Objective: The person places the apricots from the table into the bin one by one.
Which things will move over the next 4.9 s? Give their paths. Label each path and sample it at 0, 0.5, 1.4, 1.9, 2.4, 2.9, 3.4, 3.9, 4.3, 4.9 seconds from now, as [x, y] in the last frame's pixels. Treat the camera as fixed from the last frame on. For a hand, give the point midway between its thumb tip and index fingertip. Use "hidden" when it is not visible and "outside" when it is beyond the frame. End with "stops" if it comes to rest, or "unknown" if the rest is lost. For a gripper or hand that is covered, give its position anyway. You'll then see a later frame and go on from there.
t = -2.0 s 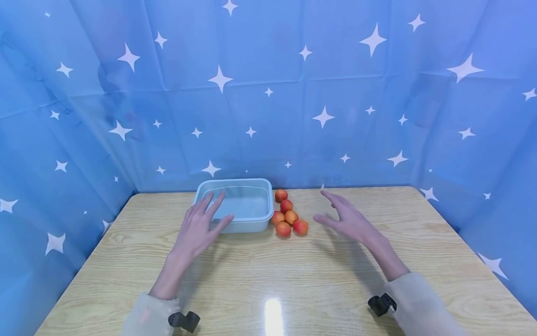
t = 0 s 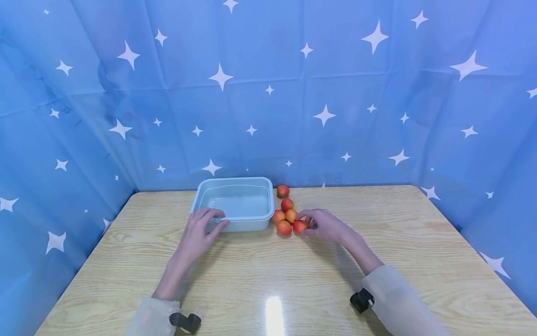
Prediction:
red-orange apricot: [300, 227] [299, 218] [284, 204] [272, 202] [261, 204] [236, 216] stops
right hand: [306, 227] [306, 220] [291, 205] [278, 204] [268, 206] [264, 204] [271, 202] [280, 203] [284, 207] [287, 217]

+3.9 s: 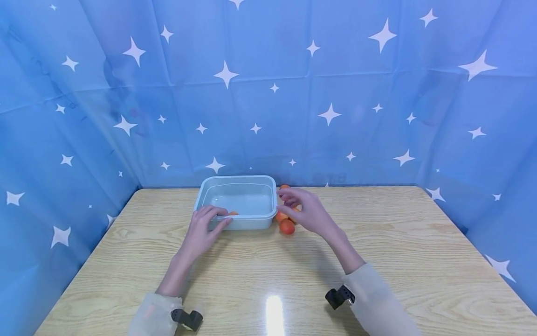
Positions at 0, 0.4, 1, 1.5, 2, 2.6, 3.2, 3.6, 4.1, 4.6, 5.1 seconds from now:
red-orange apricot: [287, 227] [287, 227] [287, 227] [287, 227] [287, 227] [287, 226] [285, 216] [289, 208] [286, 200] [278, 196] [269, 196]
right hand: [283, 202] [288, 206] [291, 216] [291, 223] [290, 231] [290, 229] [292, 219] [293, 211] [290, 202] [282, 199] [274, 199]

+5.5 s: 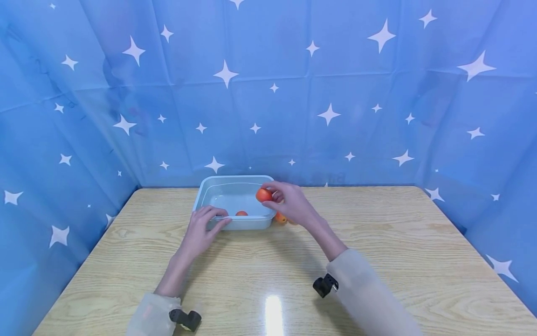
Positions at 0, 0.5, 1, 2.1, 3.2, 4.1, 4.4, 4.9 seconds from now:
red-orange apricot: [263, 195] [255, 199] [241, 215] stops
right hand: [268, 198] [259, 200] [255, 199] [268, 193] [287, 197] [297, 207] [298, 211] [299, 216]

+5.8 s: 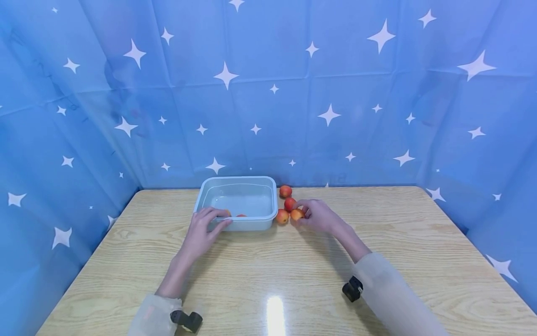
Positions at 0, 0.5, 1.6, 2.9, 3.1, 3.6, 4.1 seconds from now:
yellow-orange apricot: [297, 215] [294, 205] [277, 196] [253, 199] [247, 200] [224, 200] [224, 200]
right hand: [302, 216] [300, 205] [281, 197] [258, 200] [257, 199] [262, 197] [272, 194]

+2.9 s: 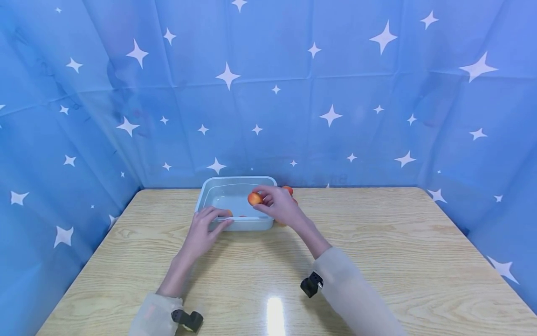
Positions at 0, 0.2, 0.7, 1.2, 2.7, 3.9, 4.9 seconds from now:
yellow-orange apricot: [255, 199] [250, 200] [227, 200] stops
right hand: [259, 200] [258, 199] [263, 197] [273, 194] [286, 208] [287, 219] [291, 209]

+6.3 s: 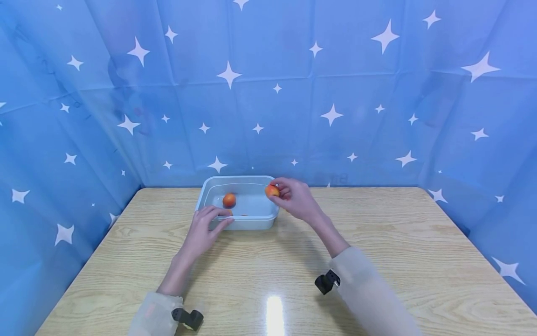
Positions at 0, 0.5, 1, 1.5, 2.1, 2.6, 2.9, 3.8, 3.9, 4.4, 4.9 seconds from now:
orange apricot with red blush: [273, 192] [262, 197] [254, 199] [245, 203] stops
right hand: [276, 193] [265, 198] [259, 200] [262, 196] [272, 188] [281, 186] [285, 186] [292, 192] [292, 194] [293, 200] [297, 204]

